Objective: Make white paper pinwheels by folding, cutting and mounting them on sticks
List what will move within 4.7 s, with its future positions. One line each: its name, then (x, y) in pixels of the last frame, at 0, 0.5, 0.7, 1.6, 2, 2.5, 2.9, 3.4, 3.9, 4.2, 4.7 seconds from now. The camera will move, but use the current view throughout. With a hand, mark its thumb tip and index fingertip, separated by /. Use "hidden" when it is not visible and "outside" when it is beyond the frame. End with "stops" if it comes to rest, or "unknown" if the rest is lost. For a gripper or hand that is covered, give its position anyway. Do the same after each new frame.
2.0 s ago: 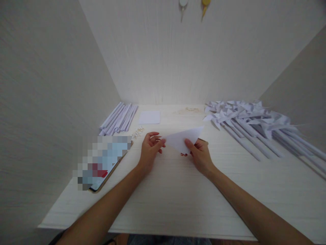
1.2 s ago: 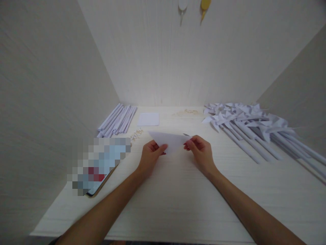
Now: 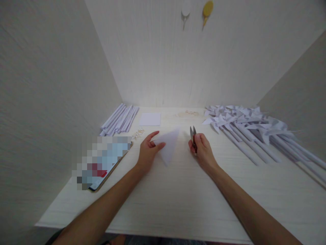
white square paper sheet: (167, 145) (173, 141) (166, 135) (165, 133) (165, 133) (165, 134) (165, 133) (167, 137) stops
small metal thread snips: (194, 140) (191, 143) (185, 146) (177, 157) (178, 156) (178, 156) (178, 156) (178, 159) stops
left hand: (166, 143)/(159, 133) (173, 148)/(172, 149) (165, 142)/(164, 143) (166, 141)/(165, 139) (166, 141)/(165, 139) (166, 141)/(165, 139) (166, 141)/(165, 139) (165, 144)/(165, 140) stops
right hand: (195, 134)/(192, 140) (182, 142)/(183, 148) (186, 139)/(178, 143) (172, 150)/(170, 156) (172, 150)/(170, 156) (172, 150)/(170, 156) (172, 151)/(169, 156) (173, 153)/(172, 160) stops

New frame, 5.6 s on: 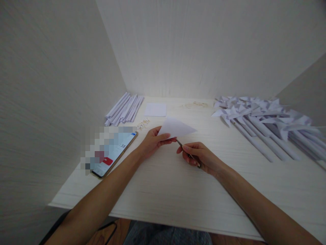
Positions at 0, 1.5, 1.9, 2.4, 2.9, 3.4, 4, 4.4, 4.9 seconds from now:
white square paper sheet: (174, 128) (185, 139) (180, 141) (181, 143) (182, 140) (178, 136) (181, 137) (184, 129) (184, 131)
small metal thread snips: (187, 152) (205, 139) (204, 139) (204, 139) (209, 138) (210, 138) (206, 136) (210, 130) (210, 131)
left hand: (172, 135)/(172, 131) (181, 142)/(177, 139) (178, 141)/(177, 139) (178, 141)/(175, 136) (174, 138)/(171, 132) (169, 132)/(163, 126) (171, 129)/(168, 123) (174, 123)/(173, 126) (180, 132)/(177, 133)
right hand: (180, 146)/(178, 154) (196, 133)/(199, 137) (193, 135)/(194, 134) (193, 134)/(194, 139) (197, 132)/(201, 139) (204, 127)/(200, 133) (193, 131)/(198, 138) (197, 125)/(203, 134) (201, 125)/(204, 136)

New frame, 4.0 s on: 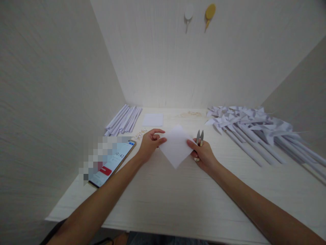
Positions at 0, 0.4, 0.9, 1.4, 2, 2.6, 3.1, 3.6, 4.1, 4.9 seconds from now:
white square paper sheet: (176, 146) (179, 138) (179, 140) (178, 135) (160, 122) (163, 124) stops
small metal thread snips: (199, 144) (203, 138) (202, 139) (207, 138) (182, 148) (181, 153) stops
left hand: (167, 138)/(164, 133) (170, 132)/(169, 135) (175, 141)/(173, 142) (176, 144)/(172, 152) (169, 133)/(169, 132) (172, 135)/(172, 135) stops
right hand: (187, 140)/(192, 146) (190, 134)/(197, 142) (193, 134)/(197, 144) (196, 133)/(203, 141) (181, 140)/(173, 151) (178, 146)/(179, 157) (178, 146)/(180, 157) stops

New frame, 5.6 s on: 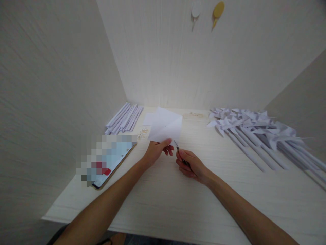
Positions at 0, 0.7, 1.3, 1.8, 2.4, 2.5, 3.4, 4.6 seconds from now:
white square paper sheet: (166, 127) (169, 129) (169, 129) (169, 129) (170, 127) (170, 127) (174, 133) (175, 132)
left hand: (173, 139)/(171, 148) (175, 141)/(175, 151) (176, 142)/(175, 151) (176, 142)/(175, 152) (173, 140)/(171, 144) (174, 141)/(172, 146) (179, 145)/(177, 150) (178, 146)/(174, 155)

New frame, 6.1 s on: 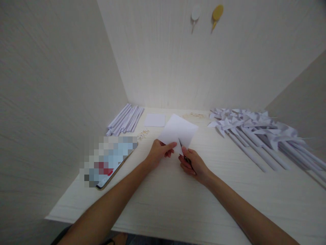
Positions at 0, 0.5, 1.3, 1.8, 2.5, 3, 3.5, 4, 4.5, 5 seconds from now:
white square paper sheet: (178, 132) (176, 137) (161, 125) (166, 127) (168, 127) (168, 127) (169, 127) (170, 127) (172, 129) (173, 130)
left hand: (177, 142)/(172, 149) (169, 145)/(164, 148) (172, 137)/(172, 137) (175, 139)/(175, 141) (176, 141)/(176, 141) (175, 141)/(176, 142) (175, 142)/(177, 143) (175, 143)/(177, 145) (177, 145)/(176, 148) (178, 147)/(177, 147)

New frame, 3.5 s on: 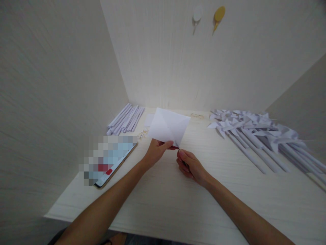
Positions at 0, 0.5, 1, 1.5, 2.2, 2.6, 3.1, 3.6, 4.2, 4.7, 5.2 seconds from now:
white square paper sheet: (169, 127) (170, 128) (172, 129) (173, 130) (171, 133) (174, 134) (174, 136) (175, 136) (175, 136) (165, 130) (167, 129)
left hand: (175, 142)/(177, 144) (175, 143)/(177, 145) (177, 146)/(176, 148) (177, 147)/(176, 147) (172, 140)/(172, 135) (174, 142)/(174, 138) (175, 144)/(174, 136) (176, 144)/(175, 137) (175, 143)/(174, 138) (159, 130)/(156, 132) (159, 132)/(154, 133)
right hand: (178, 150)/(179, 160) (178, 150)/(178, 158) (179, 149)/(181, 161) (179, 149)/(180, 159) (178, 150)/(183, 164) (178, 150)/(184, 164) (179, 149)/(185, 165) (179, 150)/(184, 165) (178, 150)/(184, 164) (178, 150)/(182, 161) (178, 151)/(182, 162)

